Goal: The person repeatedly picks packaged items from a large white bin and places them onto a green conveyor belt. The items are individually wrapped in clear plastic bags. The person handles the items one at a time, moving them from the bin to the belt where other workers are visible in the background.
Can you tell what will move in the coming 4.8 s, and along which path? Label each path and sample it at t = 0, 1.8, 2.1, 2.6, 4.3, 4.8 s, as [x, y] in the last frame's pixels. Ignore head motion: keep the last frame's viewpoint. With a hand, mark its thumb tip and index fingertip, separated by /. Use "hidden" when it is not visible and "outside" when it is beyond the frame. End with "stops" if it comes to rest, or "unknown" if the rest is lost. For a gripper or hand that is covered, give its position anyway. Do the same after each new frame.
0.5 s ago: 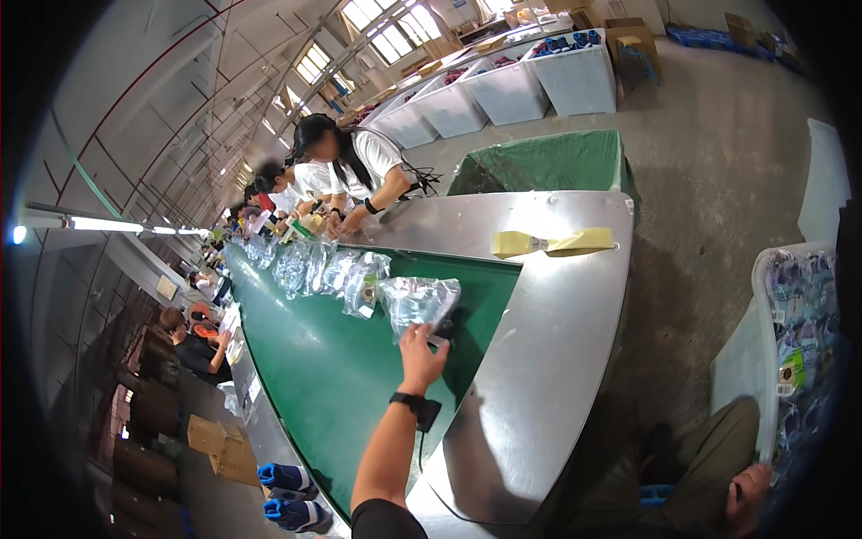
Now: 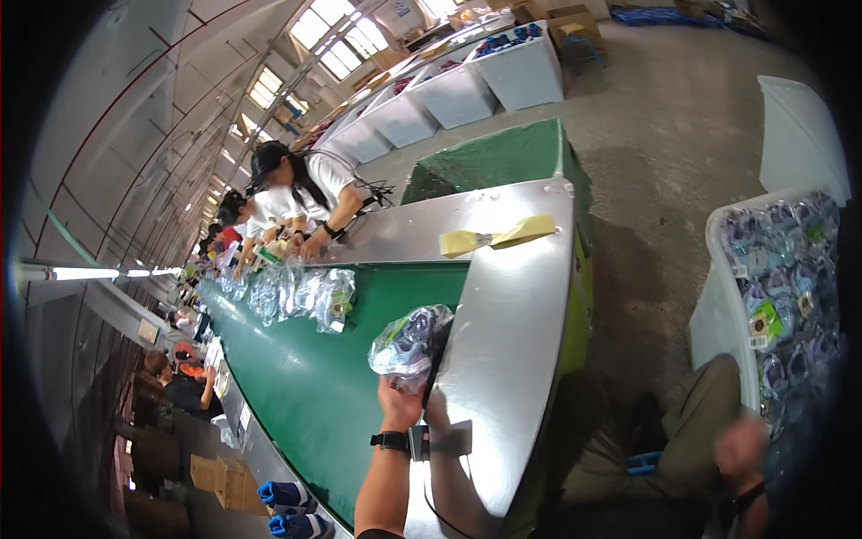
left hand: [383, 372]/[400, 363] [633, 429]/[642, 415] [630, 425]/[639, 411] [626, 429]/[635, 412] [651, 431]/[655, 410] [654, 432]/[658, 408]

